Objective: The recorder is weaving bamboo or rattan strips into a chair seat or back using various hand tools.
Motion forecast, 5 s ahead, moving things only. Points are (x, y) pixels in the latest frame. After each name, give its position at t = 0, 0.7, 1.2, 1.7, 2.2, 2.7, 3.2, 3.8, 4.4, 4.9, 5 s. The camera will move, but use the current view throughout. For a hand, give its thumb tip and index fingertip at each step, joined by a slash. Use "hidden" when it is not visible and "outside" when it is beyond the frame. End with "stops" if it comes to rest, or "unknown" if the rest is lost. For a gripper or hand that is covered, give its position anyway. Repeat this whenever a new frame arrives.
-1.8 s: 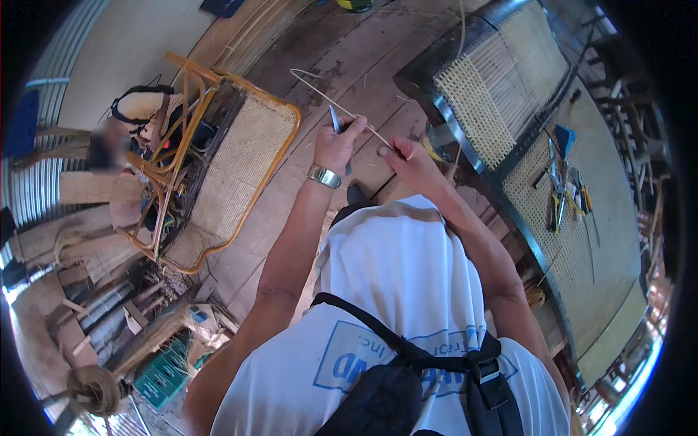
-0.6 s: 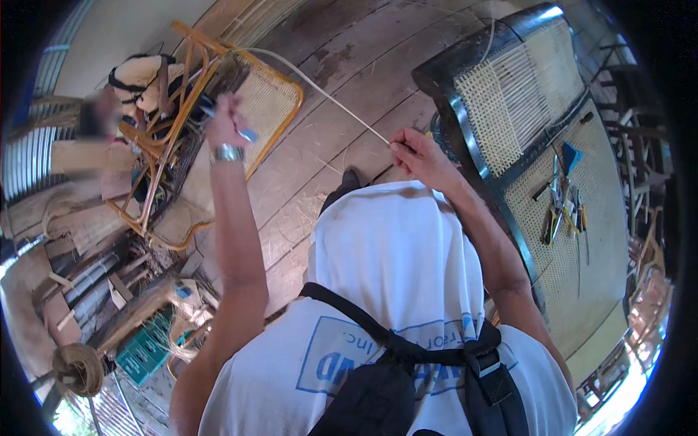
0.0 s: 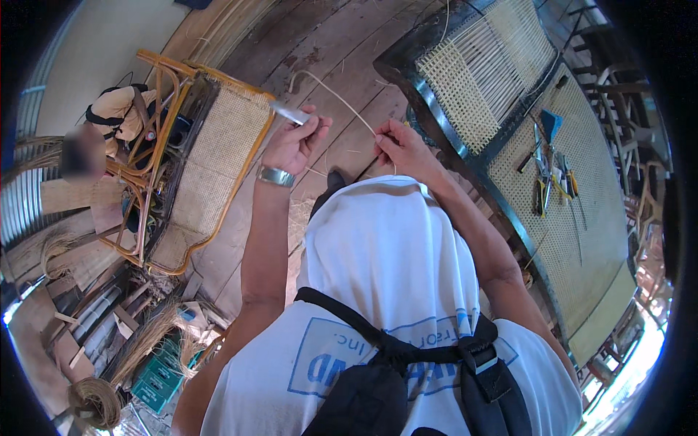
steel knife: (292, 114) (319, 79) (357, 96) (286, 85) (411, 92) (314, 155) (304, 176) (307, 179) (295, 160) (366, 126) (355, 124)
long thin rattan strip: (341, 100) (369, 118) (366, 142) (407, 123) (431, 121) (318, 128) (310, 140) (323, 153) (339, 162) (406, 142) (406, 141)
yellow and black handled shears: (541, 193) (541, 193) (541, 193) (541, 193) (541, 193) (541, 193) (546, 188) (370, 161) (550, 184) (540, 199) (540, 199)
left hand: (309, 119)/(310, 109) (351, 92)/(351, 90) (364, 115)/(357, 111) (315, 98)/(307, 80) (431, 105)/(430, 107) (334, 147)/(339, 153) (327, 169)/(327, 168) (331, 176)/(334, 175) (325, 157)/(324, 157) (397, 132)/(394, 133) (387, 124)/(384, 126)
right hand: (378, 139)/(375, 138) (388, 144)/(386, 146) (378, 153)/(377, 159) (419, 148)/(416, 148) (435, 129)/(434, 127) (537, 186)/(545, 161) (547, 155)/(544, 139) (363, 180)/(346, 166) (536, 178)/(556, 174) (420, 153)/(414, 150) (426, 152)/(422, 151)

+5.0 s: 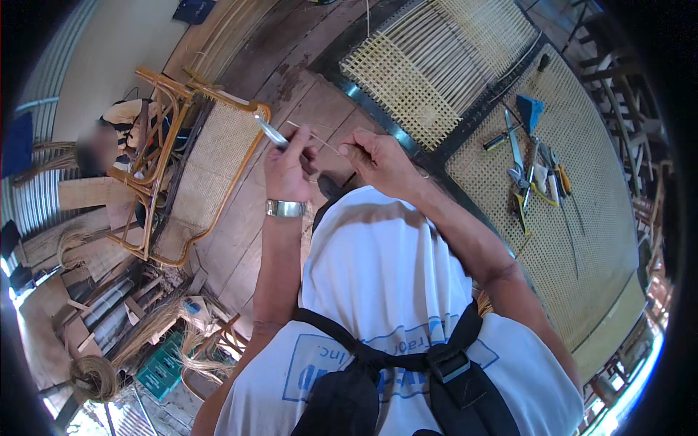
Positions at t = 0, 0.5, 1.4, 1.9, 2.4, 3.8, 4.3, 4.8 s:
steel knife: (273, 133) (301, 137) (156, 180) (246, 155) (198, 132) (176, 157) (251, 138) (360, 127)
long thin rattan strip: (325, 143) (356, 142) (246, 158) (284, 156) (294, 135) (296, 138) (337, 149) (380, 163)
blue sponge: (529, 110) (529, 110) (529, 110) (498, 93) (341, 140) (400, 142) (546, 165) (550, 157)
left hand: (304, 129)/(305, 130) (318, 134)/(326, 130) (172, 166)/(180, 172) (268, 156)/(264, 158) (224, 127)/(224, 126) (197, 160)/(195, 156) (168, 201)/(167, 202) (373, 147)/(371, 147)
right hand: (345, 151)/(345, 150) (386, 148)/(384, 143) (545, 142)/(550, 140) (500, 95)/(496, 93) (355, 151)/(355, 140) (390, 145)/(392, 140) (540, 167)/(552, 159) (406, 137)/(407, 116)

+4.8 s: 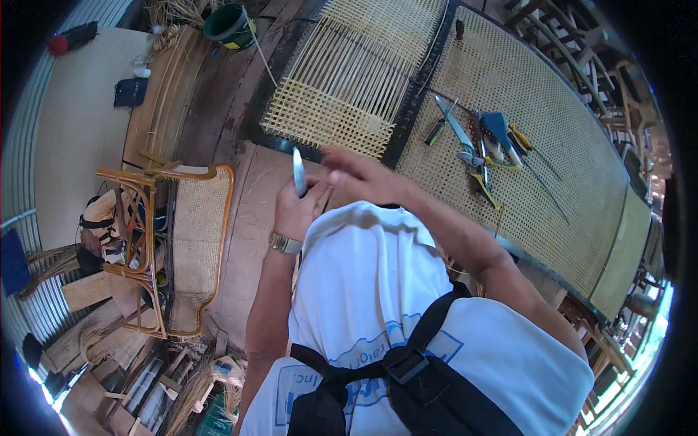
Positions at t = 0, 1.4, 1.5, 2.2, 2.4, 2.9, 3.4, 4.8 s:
steel knife: (299, 174) (127, 136) (131, 129) (147, 87) (149, 78) (171, 70) (180, 59) (384, 158)
long thin rattan strip: (328, 201) (336, 133) (338, 133) (335, 115) (323, 115) (340, 126) (358, 127) (404, 113)
left hand: (317, 189)/(316, 189) (147, 125)/(148, 135) (149, 120)/(150, 131) (171, 87)/(168, 94) (169, 83)/(164, 90) (186, 82)/(178, 89) (197, 71)/(189, 77) (374, 164)/(375, 150)
right hand: (339, 172)/(336, 148) (487, 166)/(487, 172) (490, 170)/(490, 176) (514, 190)/(513, 195) (518, 197)/(520, 205) (514, 209)/(518, 218) (518, 219)/(523, 228) (412, 121)/(414, 123)

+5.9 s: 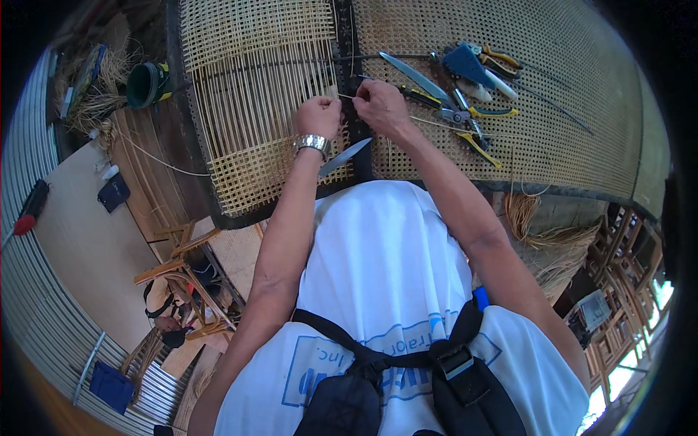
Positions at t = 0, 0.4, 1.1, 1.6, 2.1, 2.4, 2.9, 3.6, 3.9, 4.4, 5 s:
long thin rattan strip: (347, 97) (340, 100) (336, 101) (339, 101) (335, 100) (332, 96) (332, 96) (332, 98) (325, 97) (321, 97) (317, 98)
left hand: (338, 102)/(335, 107) (331, 105)/(328, 104) (325, 100)/(321, 100) (324, 99)/(322, 103) (320, 100)/(317, 103) (317, 101)/(318, 105) (314, 100)/(311, 100) (303, 103)/(307, 105) (301, 105)/(298, 107) (297, 103)/(292, 103) (289, 104)/(287, 106)
right hand: (357, 98)/(361, 96) (346, 100)/(352, 96) (346, 99)/(348, 97) (350, 99)/(351, 98) (345, 99)/(349, 97) (341, 98)/(347, 95) (348, 96)/(351, 93) stops

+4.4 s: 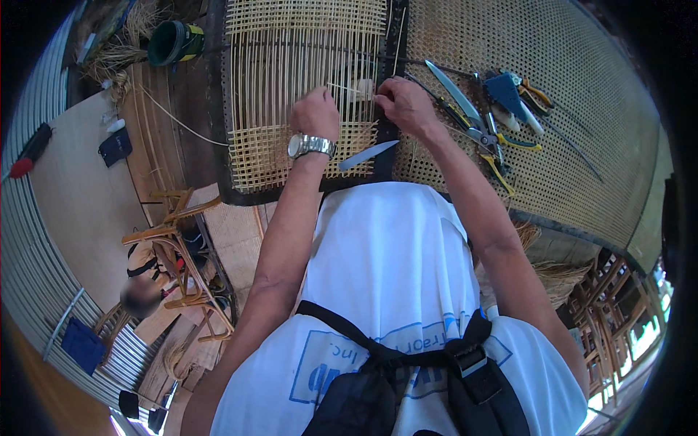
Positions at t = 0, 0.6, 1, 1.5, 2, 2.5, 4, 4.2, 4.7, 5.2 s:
long thin rattan strip: (354, 90) (352, 91) (350, 91) (347, 90) (348, 89) (347, 89) (303, 112) (302, 113) (332, 92) (332, 92)
blue sponge: (504, 92) (504, 92) (504, 92) (504, 92) (504, 92) (504, 92) (504, 74) (391, 32) (372, 56) outside
left hand: (329, 91)/(324, 90) (322, 90)/(319, 92) (316, 90)/(314, 91) (314, 92)/(316, 95) (310, 91)/(310, 93) (308, 90)/(307, 79) (231, 223)/(233, 221) (237, 221)/(239, 219) (240, 233)/(243, 231) (296, 282)/(297, 282)
right hand: (380, 98)/(383, 95) (382, 96)/(385, 95) (378, 95)/(382, 95) (378, 94)/(380, 93) (378, 96)/(381, 95) (382, 95)/(382, 94) (498, 75)/(503, 61) (408, 37)/(417, 26) (374, 62)/(376, 55) outside

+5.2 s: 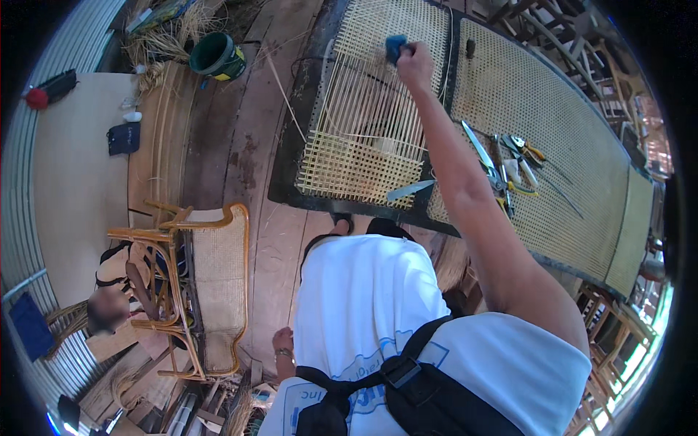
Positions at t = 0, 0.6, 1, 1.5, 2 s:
blue sponge: (396, 48) (412, 104) (367, 185) (414, 125) (362, 120)
right hand: (399, 52)/(399, 53) (414, 99)/(417, 97) (380, 175)/(377, 168) (416, 124)/(417, 120) (360, 131)/(365, 126)

